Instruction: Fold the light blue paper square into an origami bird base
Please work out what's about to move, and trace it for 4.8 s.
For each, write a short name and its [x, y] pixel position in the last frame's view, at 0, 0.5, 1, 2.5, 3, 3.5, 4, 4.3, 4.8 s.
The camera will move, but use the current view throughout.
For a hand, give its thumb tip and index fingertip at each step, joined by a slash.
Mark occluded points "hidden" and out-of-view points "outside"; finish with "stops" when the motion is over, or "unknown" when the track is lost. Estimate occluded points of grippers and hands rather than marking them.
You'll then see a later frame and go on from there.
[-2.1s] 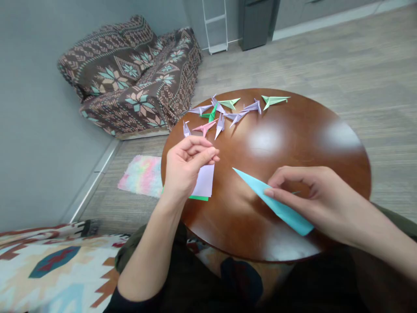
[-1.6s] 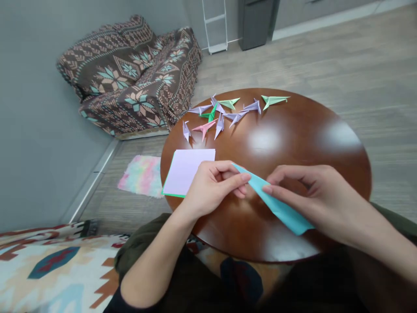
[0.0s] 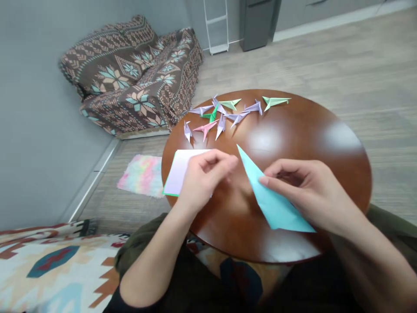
light blue origami paper: [269, 198] [248, 190] [247, 206] [241, 211] [249, 185] [269, 194] [279, 205] [281, 209] [273, 204]
left hand: [242, 158]/[236, 167] [260, 172]/[250, 181] [253, 197]/[251, 205] [249, 202]/[247, 210] [254, 177]/[249, 177] [270, 192]/[259, 187] [247, 171]/[238, 175] [246, 168]/[238, 172] [251, 162]/[245, 170]
right hand: [254, 186]/[261, 190] [249, 181]/[260, 184] [261, 187]/[260, 186] [261, 202]/[265, 208] [284, 158]/[279, 156] [268, 184]/[268, 191] [267, 192]/[270, 197] [268, 193]/[271, 198] [269, 180]/[272, 188]

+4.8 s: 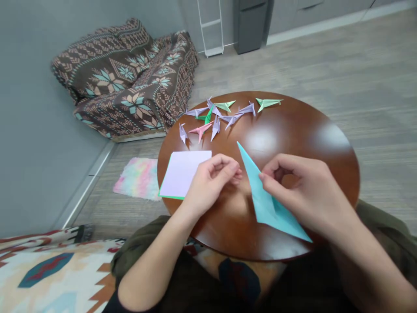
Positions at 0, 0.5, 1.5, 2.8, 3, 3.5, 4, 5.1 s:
light blue origami paper: [266, 203] [236, 218] [239, 212] [236, 207] [264, 232] [239, 209] [240, 212] [226, 213]
left hand: [244, 162]/[239, 171] [250, 178]/[262, 185] [259, 182]/[263, 205] [263, 187]/[264, 204] [249, 175]/[270, 212] [260, 188]/[247, 194] [252, 175]/[265, 204] [253, 186]/[253, 204]
right hand: [262, 179]/[265, 187] [255, 170]/[254, 169] [248, 176]/[259, 183] [244, 180]/[257, 187] [250, 175]/[256, 184] [260, 164]/[255, 171] [247, 178]/[253, 182] [267, 155]/[270, 161]

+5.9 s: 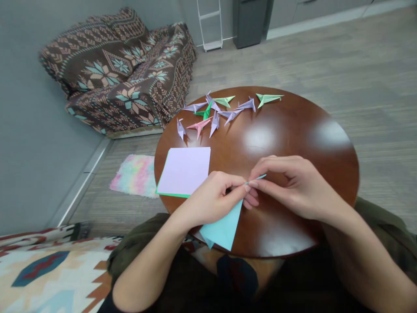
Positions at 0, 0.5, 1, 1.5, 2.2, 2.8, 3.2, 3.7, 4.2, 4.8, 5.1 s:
light blue origami paper: [227, 221] [225, 222] [226, 221] [235, 206] [239, 219] [238, 224] [245, 186] [241, 184] [248, 178] [249, 188] [250, 180]
left hand: [256, 193]/[261, 204] [249, 191]/[256, 206] [255, 191]/[257, 203] [256, 192]/[262, 203] [251, 210]/[252, 232] [250, 213]/[232, 228] [251, 179]/[258, 190] [246, 162]/[251, 167] [251, 169]/[247, 172] [251, 168]/[245, 177] [244, 161]/[244, 153]
right hand: [250, 181]/[254, 191] [255, 183]/[259, 191] [251, 181]/[258, 185] [262, 167]/[268, 171] [258, 202]/[261, 208] [252, 207]/[258, 217] [279, 155]/[283, 157] [241, 175]/[239, 168] [243, 171]/[251, 165] [242, 178]/[248, 181] [248, 165]/[254, 153]

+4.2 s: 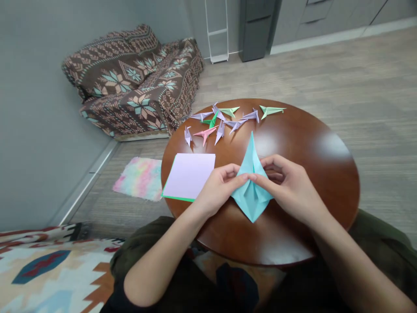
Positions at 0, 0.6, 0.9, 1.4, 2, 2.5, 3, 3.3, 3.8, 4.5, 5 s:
light blue origami paper: [252, 184] [253, 194] [253, 187] [252, 177] [257, 176] [249, 166] [247, 167] [239, 175] [244, 180] [246, 161] [256, 185]
left hand: [255, 176]/[250, 179] [255, 175]/[249, 184] [249, 169]/[248, 161] [242, 174]/[238, 165] [238, 175]/[237, 171] [223, 156]/[219, 143] [235, 171]/[230, 162] [230, 162]/[224, 164] [230, 154]/[226, 157] [242, 164]/[237, 164] [240, 168]/[238, 173]
right hand: [247, 177]/[254, 173] [246, 184]/[252, 188] [252, 172]/[257, 161] [267, 160]/[264, 166] [282, 151]/[281, 162] [272, 164]/[275, 152] [270, 169]/[272, 159] [271, 171]/[273, 179] [253, 170]/[260, 187] [259, 158]/[261, 166] [253, 176]/[246, 173]

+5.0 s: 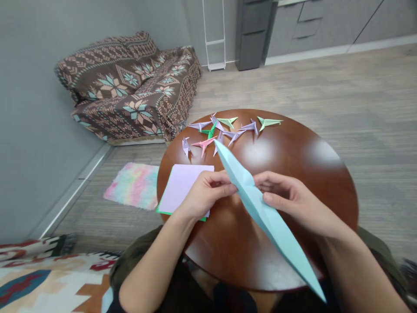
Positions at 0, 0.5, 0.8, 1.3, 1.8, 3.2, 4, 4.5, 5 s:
light blue origami paper: [259, 206] [249, 176] [248, 170] [242, 187] [238, 183] [246, 217] [250, 172] [247, 172] [242, 193]
left hand: [243, 187]/[240, 191] [220, 168]/[216, 155] [227, 174]/[222, 162] [218, 166]/[211, 172] [240, 180]/[234, 172] [243, 196]/[246, 193] [234, 182]/[219, 145] [221, 163]/[222, 157] [230, 169]/[222, 172]
right hand: [257, 197]/[249, 191] [281, 167]/[291, 164] [276, 171]/[278, 162] [270, 179]/[276, 183] [264, 181]/[268, 182] [270, 182]/[265, 169] [273, 174]/[278, 165] [275, 173]/[280, 165] [270, 188]/[271, 191]

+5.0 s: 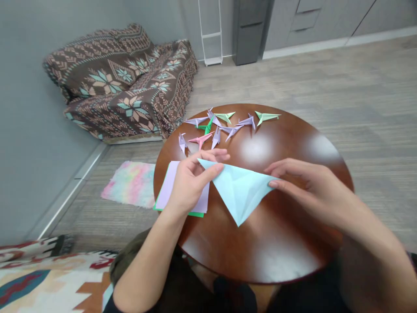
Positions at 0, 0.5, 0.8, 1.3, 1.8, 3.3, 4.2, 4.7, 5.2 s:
light blue origami paper: [239, 188] [249, 193] [248, 188] [247, 186] [244, 189] [244, 184] [242, 184] [241, 183] [246, 178]
left hand: [226, 164]/[219, 168] [257, 170]/[254, 168] [246, 163]/[249, 162] [251, 169]/[256, 165] [257, 174]/[249, 176] [232, 162]/[242, 161] [236, 164]/[239, 159] [231, 159]/[247, 162] [244, 178]/[244, 152]
right hand: [268, 183]/[269, 186] [258, 178]/[259, 187] [263, 179]/[263, 189] [266, 173]/[262, 177] [259, 179]/[259, 185] [252, 192]/[230, 178] [246, 192]/[236, 191] [244, 190]/[240, 195] [248, 192]/[243, 176]

